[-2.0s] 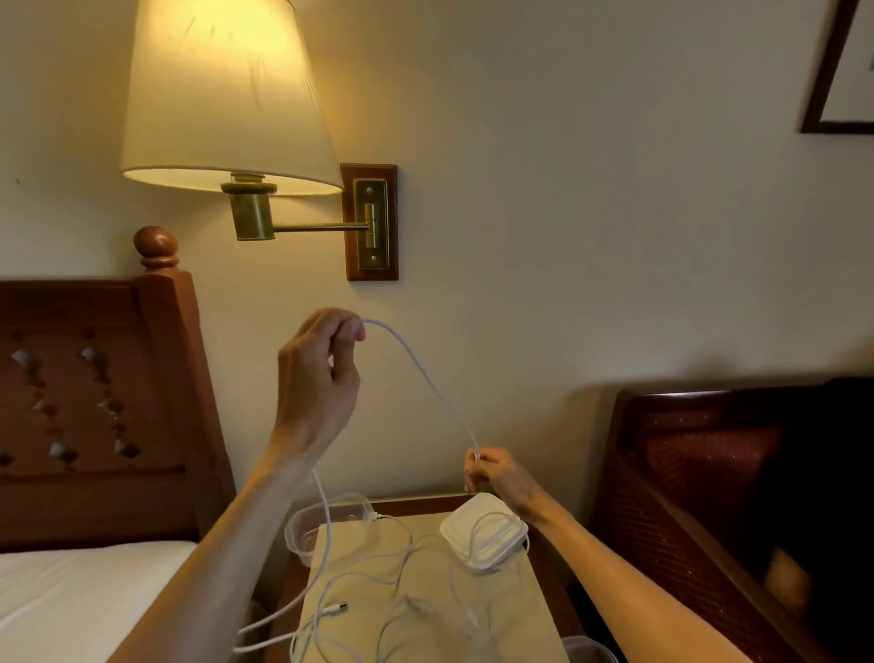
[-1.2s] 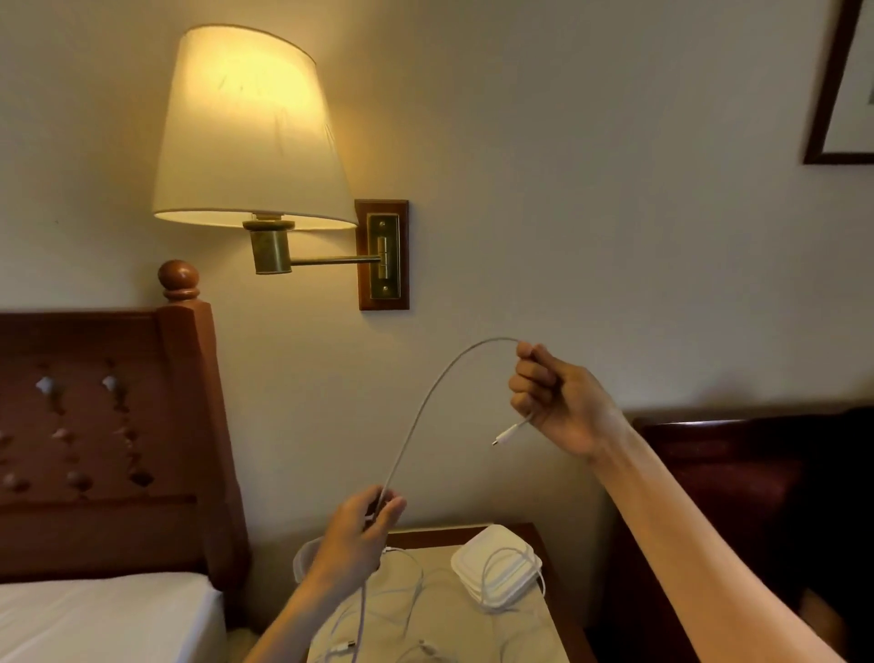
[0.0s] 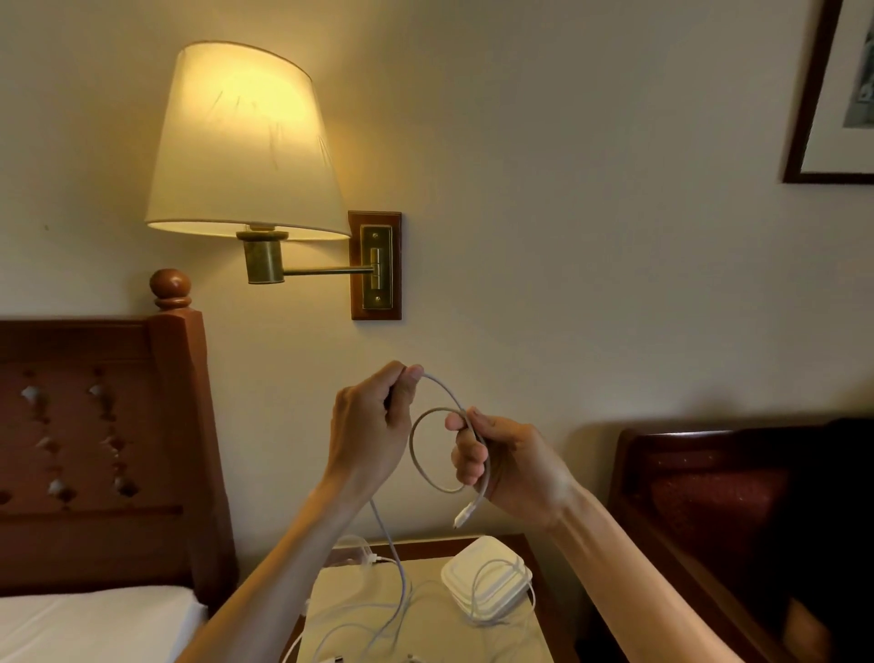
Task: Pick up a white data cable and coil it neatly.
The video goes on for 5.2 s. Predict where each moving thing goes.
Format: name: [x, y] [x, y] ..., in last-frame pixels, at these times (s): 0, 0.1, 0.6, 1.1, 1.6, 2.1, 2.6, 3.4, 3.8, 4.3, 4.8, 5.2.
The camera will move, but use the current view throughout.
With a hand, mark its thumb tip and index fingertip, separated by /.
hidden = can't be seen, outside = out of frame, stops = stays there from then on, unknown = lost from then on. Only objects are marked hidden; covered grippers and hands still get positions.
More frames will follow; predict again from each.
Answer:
white data cable: [440, 410] [440, 411] [461, 373] [461, 431] [448, 449] [446, 479] [467, 352] [502, 391] [457, 402] [455, 413] [491, 312] [507, 336]
left hand: [416, 369]/[418, 397] [416, 368]/[419, 398] [392, 453]/[401, 478] [469, 483]/[442, 519] [439, 399]/[442, 413] [441, 391]/[439, 436] [408, 408]/[423, 434] [493, 375]/[483, 379] [458, 348]/[479, 362] [459, 340]/[468, 374] [432, 389]/[442, 415] [501, 403]/[473, 430]
right hand: [465, 412]/[443, 428] [462, 418]/[448, 437] [517, 366]/[525, 370] [485, 379]/[469, 404] [463, 399]/[452, 438] [475, 395]/[485, 412] [520, 323]/[530, 333] [485, 339]/[471, 384] [478, 339]/[477, 375] [483, 347]/[483, 373] [547, 275]/[562, 283] [527, 287]/[518, 316]

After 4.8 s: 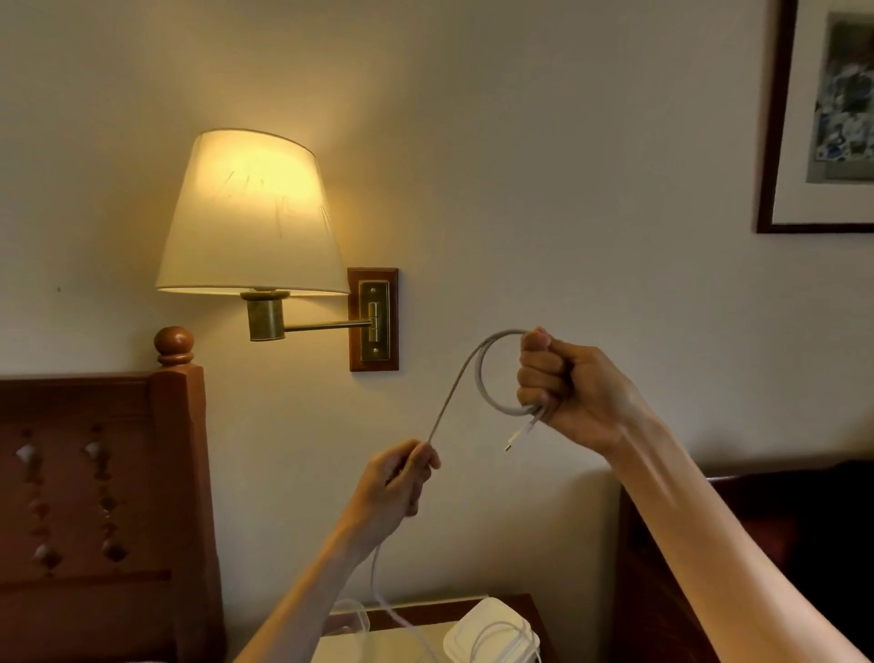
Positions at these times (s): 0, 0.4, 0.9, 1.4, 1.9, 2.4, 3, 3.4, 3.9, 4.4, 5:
white data cable: [483, 369] [498, 394] [453, 439] [459, 442] [484, 424] [456, 454] [436, 498] [433, 521] [423, 495] [422, 493] [417, 483]
left hand: [428, 445]/[438, 471] [494, 462]/[468, 489] [456, 398]/[433, 410] [407, 480]/[414, 514] [400, 511]/[405, 532] [464, 493]/[457, 505] [442, 474]/[438, 440] [429, 460]/[438, 489] [404, 444]/[407, 473] [405, 453]/[411, 475] [393, 433]/[399, 488]
right hand: [534, 334]/[547, 344] [516, 345]/[509, 374] [464, 384]/[456, 427] [494, 394]/[503, 415] [519, 382]/[513, 406] [461, 419]/[451, 459] [438, 436]/[438, 480] [431, 439]/[436, 478] [440, 461]/[426, 466] [439, 462]/[434, 461] [426, 469]/[434, 462]

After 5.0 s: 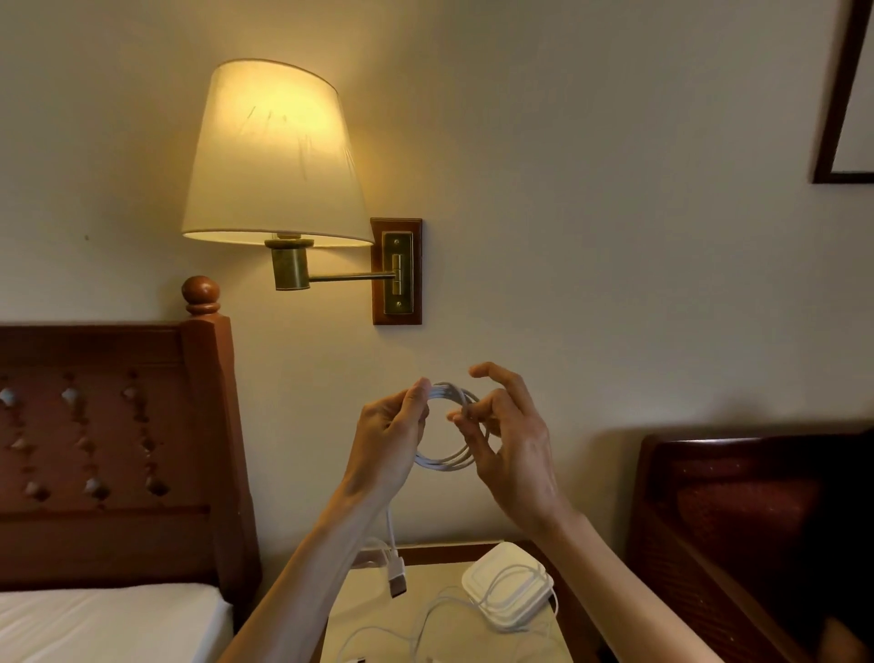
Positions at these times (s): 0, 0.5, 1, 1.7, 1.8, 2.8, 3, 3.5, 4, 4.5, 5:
white data cable: [448, 428] [442, 422] [437, 432] [455, 450] [450, 446] [454, 431] [452, 421] [457, 376] [442, 395] [442, 409] [441, 401]
left hand: [424, 379]/[432, 431] [419, 371]/[415, 420] [417, 384]/[409, 425] [438, 389]/[428, 433] [439, 389]/[433, 433] [431, 436]/[449, 446] [448, 424]/[464, 447] [457, 483]/[471, 528] [394, 352]/[414, 368] [424, 365]/[422, 397] [408, 365]/[404, 404]
right hand: [456, 415]/[464, 409] [468, 446]/[476, 383] [472, 473]/[462, 402] [483, 409]/[460, 447] [479, 407]/[458, 431] [495, 399]/[479, 421] [492, 391]/[472, 415] [493, 340]/[473, 359] [476, 360]/[461, 384] [472, 396]/[454, 378] [501, 417]/[502, 393]

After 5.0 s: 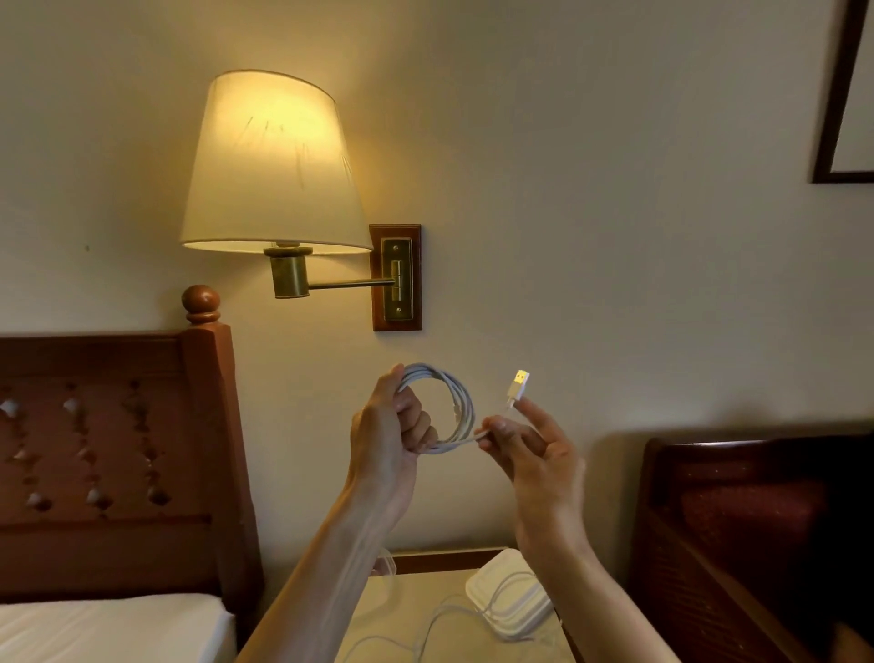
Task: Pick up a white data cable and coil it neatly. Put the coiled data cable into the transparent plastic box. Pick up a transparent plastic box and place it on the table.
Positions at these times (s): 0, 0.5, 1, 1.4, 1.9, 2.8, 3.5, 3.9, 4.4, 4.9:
white data cable: [440, 409] [443, 443] [453, 449] [446, 458] [466, 610] outside outside outside stops
transparent plastic box: [382, 567] [382, 567] [382, 567] [382, 567] [382, 567] [382, 567] [382, 567] [382, 567] [382, 567] [332, 540]
left hand: [407, 372]/[402, 412] [421, 395]/[393, 443] [426, 400]/[404, 448] [422, 408]/[410, 453] [406, 625]/[418, 630] outside outside outside outside outside/[344, 661]
right hand: [500, 424]/[501, 400] [464, 432]/[447, 436] [469, 440]/[450, 451] [467, 446]/[450, 441] [485, 598]/[471, 604] outside outside outside [384, 590]/[371, 563] [376, 582]/[372, 572]

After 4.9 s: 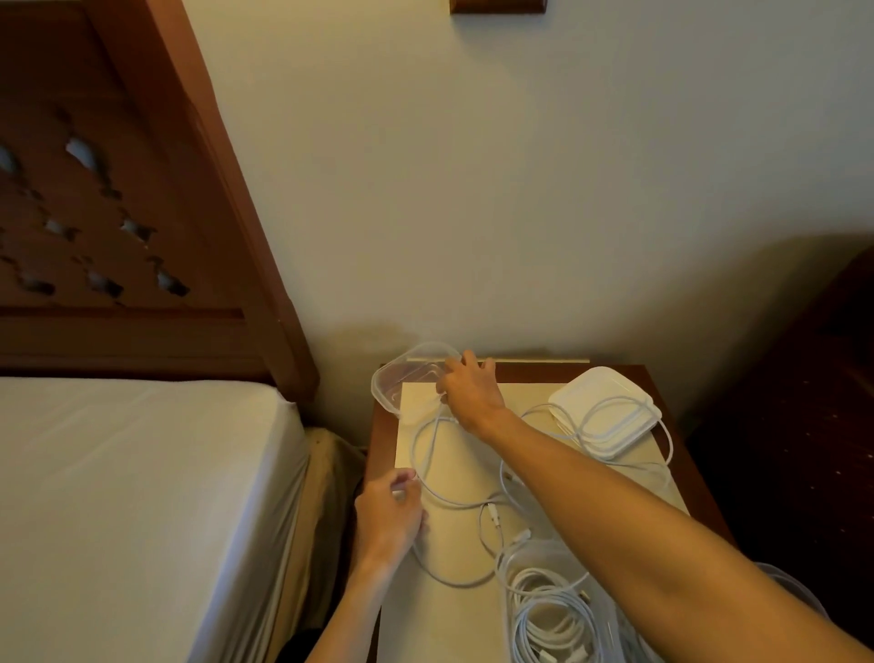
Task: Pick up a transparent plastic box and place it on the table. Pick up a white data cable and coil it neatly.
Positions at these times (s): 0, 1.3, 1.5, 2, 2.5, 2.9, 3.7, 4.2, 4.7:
transparent plastic box: [415, 379] outside outside outside stops
white data cable: [567, 424] [567, 424] [567, 424] [567, 424] [545, 411] [571, 305] [536, 324] [521, 310] [559, 314]
left hand: [417, 480]/[418, 471] [374, 647]/outside [381, 658]/[384, 660] [462, 550]/[462, 532] [516, 431]/[526, 446] [548, 271]/[561, 287] [512, 317]/[537, 333] [462, 276]/[488, 297] [541, 280]/[560, 306]
right hand: [446, 392]/[440, 381] outside/[453, 654] [501, 662]/[466, 641] [582, 527]/[565, 509] [650, 493]/[660, 468] [633, 434]/[638, 450] [582, 513]/[559, 481] [676, 449]/[661, 445] [572, 456]/[571, 444]

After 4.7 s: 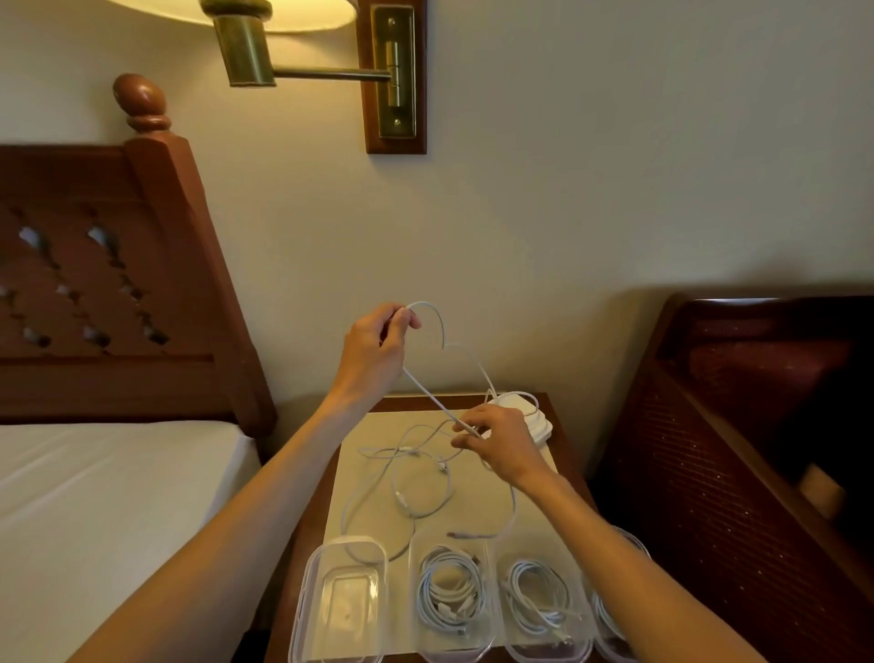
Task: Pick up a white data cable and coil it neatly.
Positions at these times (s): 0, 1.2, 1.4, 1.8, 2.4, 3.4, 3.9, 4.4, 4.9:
white data cable: [445, 342] [495, 364] [491, 372] [520, 375] [547, 394] [414, 301] [449, 244] [451, 199] [437, 225]
left hand: [403, 310]/[417, 326] [288, 394]/[301, 408] [351, 382]/[358, 394] [379, 365]/[385, 369] [368, 414]/[335, 413] [437, 367]/[458, 347] [400, 253]/[408, 270] [411, 196]/[426, 201] [390, 235]/[384, 249]
right hand: [452, 439]/[454, 432] [634, 214]/[609, 236] [544, 204]/[522, 234] [525, 168]/[525, 189] [528, 174]/[521, 191] [457, 288]/[442, 307] [501, 258]/[528, 281] [502, 232]/[488, 267] [586, 237]/[583, 260]

